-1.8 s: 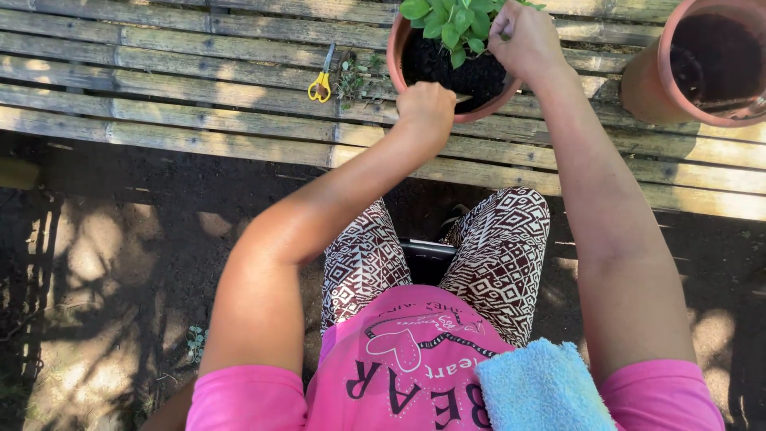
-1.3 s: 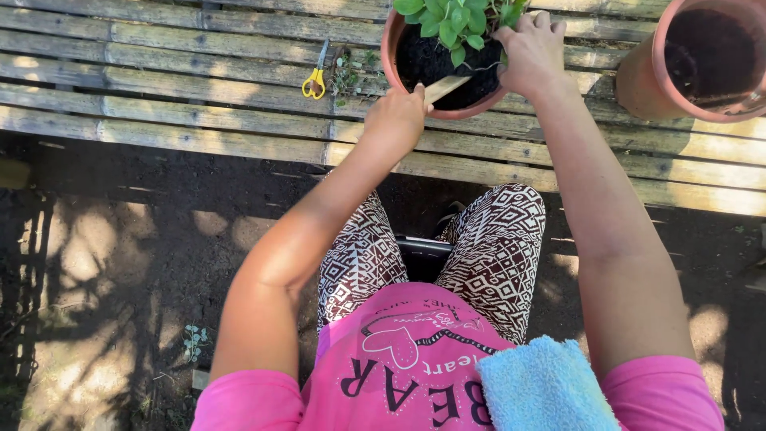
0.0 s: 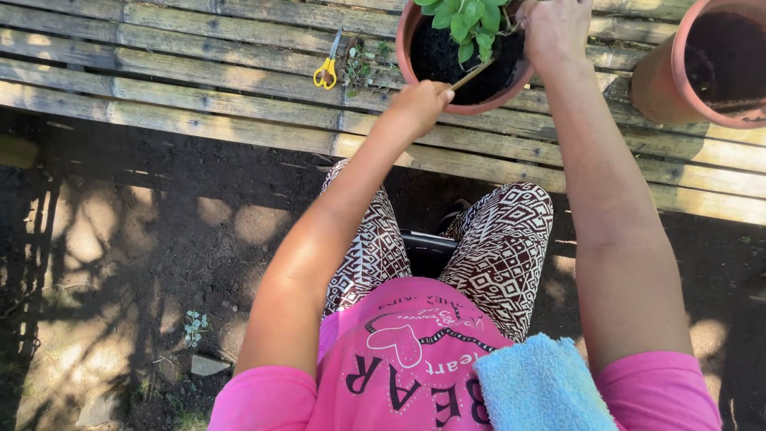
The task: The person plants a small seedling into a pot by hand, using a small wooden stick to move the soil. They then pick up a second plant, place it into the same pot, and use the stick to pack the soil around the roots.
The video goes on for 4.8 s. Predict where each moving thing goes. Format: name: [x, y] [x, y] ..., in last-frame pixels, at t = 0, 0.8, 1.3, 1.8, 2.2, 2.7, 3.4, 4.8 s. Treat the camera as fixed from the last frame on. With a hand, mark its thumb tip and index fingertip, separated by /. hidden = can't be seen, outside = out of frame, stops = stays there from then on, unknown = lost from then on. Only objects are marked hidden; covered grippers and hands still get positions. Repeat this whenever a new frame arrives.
flat wooden stick: [452, 86] [417, 86] [431, 70] [386, 29] [391, 22] [396, 39] [407, 31] [400, 49]
left hand: [451, 93]/[449, 88] [418, 93]/[418, 89] [435, 78]/[433, 68] [399, 34]/[403, 25] [401, 11]/[406, 6] [396, 38]/[403, 22] [409, 41]/[405, 24] [397, 63]/[395, 48]
right hand: [537, 22]/[528, 19] [539, 15]/[537, 13] [521, 23]/[507, 5] [500, 15]/[491, 3] [522, 4]/outside [523, 20]/[514, 14] [517, 16]/[518, 8] unknown

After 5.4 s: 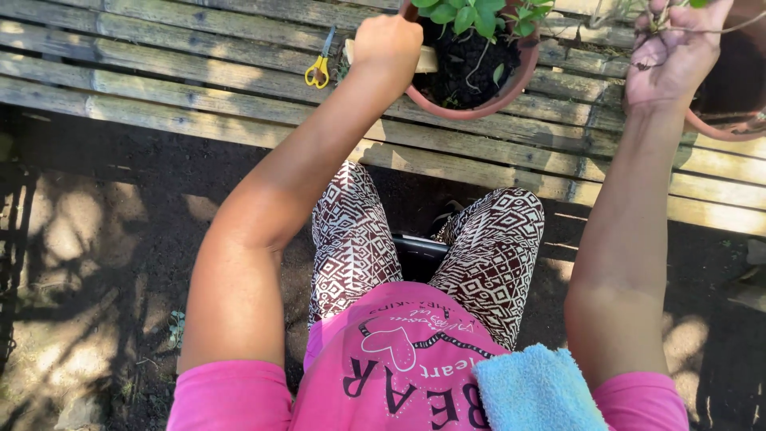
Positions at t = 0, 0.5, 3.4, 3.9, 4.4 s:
flat wooden stick: [397, 56] [405, 55] hidden [413, 58] [414, 74]
small leafy seedling: [658, 12] [653, 38] [614, 128] stops
right hand: [685, 0]/outside [662, 57]/[684, 42] outside [539, 7]/outside [528, 45]/[533, 36]

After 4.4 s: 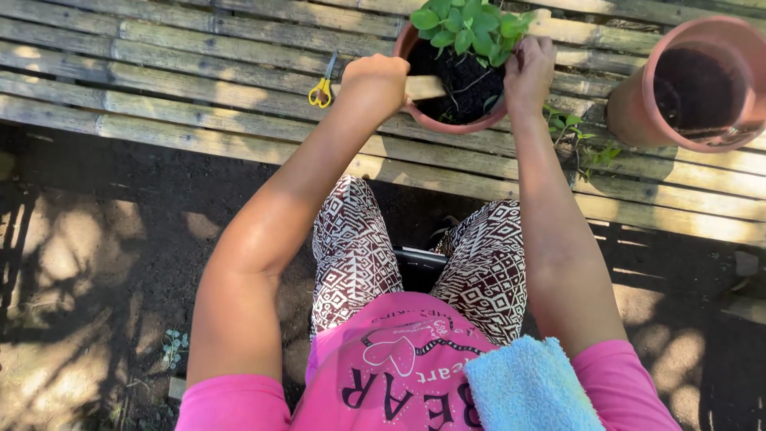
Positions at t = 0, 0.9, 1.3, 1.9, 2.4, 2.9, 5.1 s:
flat wooden stick: [401, 89] [450, 102] [383, 79] [426, 101] [408, 88] [378, 103] hidden
terracotta-colored pot with leafy plant: [461, 66] [461, 66] [461, 66] [461, 66] [463, 67] [476, 78] [477, 85]
left hand: [407, 102]/[396, 84] [453, 112]/[442, 93] [424, 87]/[427, 81] [437, 107]/[426, 89] [413, 89]/[413, 83] [413, 85]/[413, 82] unknown
right hand: [511, 59]/[515, 50] [519, 40]/[523, 37] [503, 49]/[515, 31] [505, 43]/[521, 33] [506, 85]/[538, 47] [518, 75]/[521, 26] [466, 39]/[476, 23]

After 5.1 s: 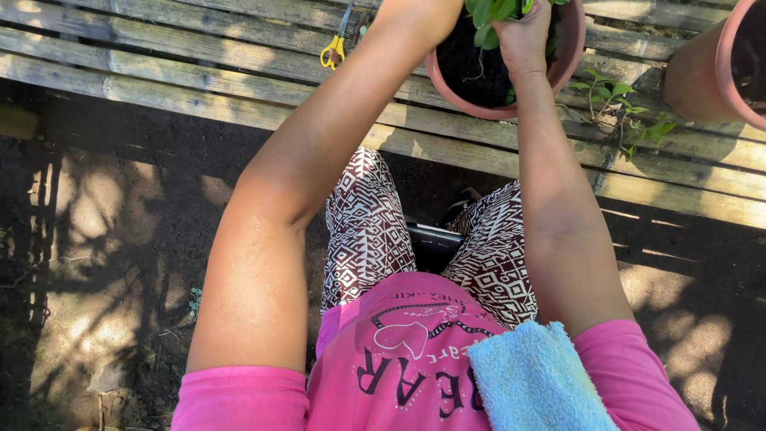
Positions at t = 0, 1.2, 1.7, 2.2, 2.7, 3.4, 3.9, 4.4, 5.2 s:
flat wooden stick: hidden hidden hidden [431, 64] [425, 65] [427, 67] [429, 68] [433, 82] [458, 90]
right hand: [487, 8]/outside [481, 21]/[492, 6] [479, 22]/outside [485, 39]/outside [495, 103]/[514, 58] [514, 61]/[513, 56] [514, 67]/[518, 55] [503, 104]/[525, 61] [512, 77]/[515, 54]

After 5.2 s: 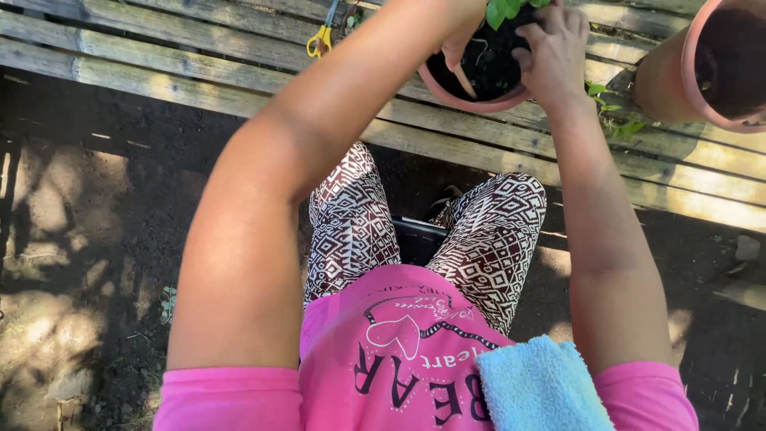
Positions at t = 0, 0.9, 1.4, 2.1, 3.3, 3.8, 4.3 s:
flat wooden stick: [458, 72] [440, 47] [425, 55] [440, 44] hidden [469, 42] [444, 60]
left hand: [440, 59]/[433, 40] [433, 41]/[400, 43] [417, 27]/[406, 17] [422, 46]/[422, 19] [487, 38]/[494, 30] [455, 68]/[448, 57] [430, 72]/[425, 51]
right hand: [512, 61]/[517, 36] [542, 41]/[540, 6] [543, 48]/[543, 3] [545, 49]/[544, 16] [555, 34]/[551, 3] [529, 78]/[543, 41] [513, 69]/[512, 45]

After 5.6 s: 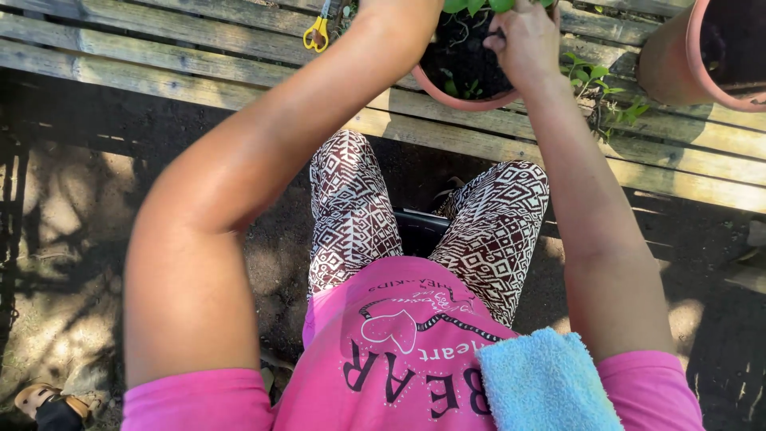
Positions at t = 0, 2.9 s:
left hand: [413, 28]/[418, 19] [438, 48]/[426, 23]

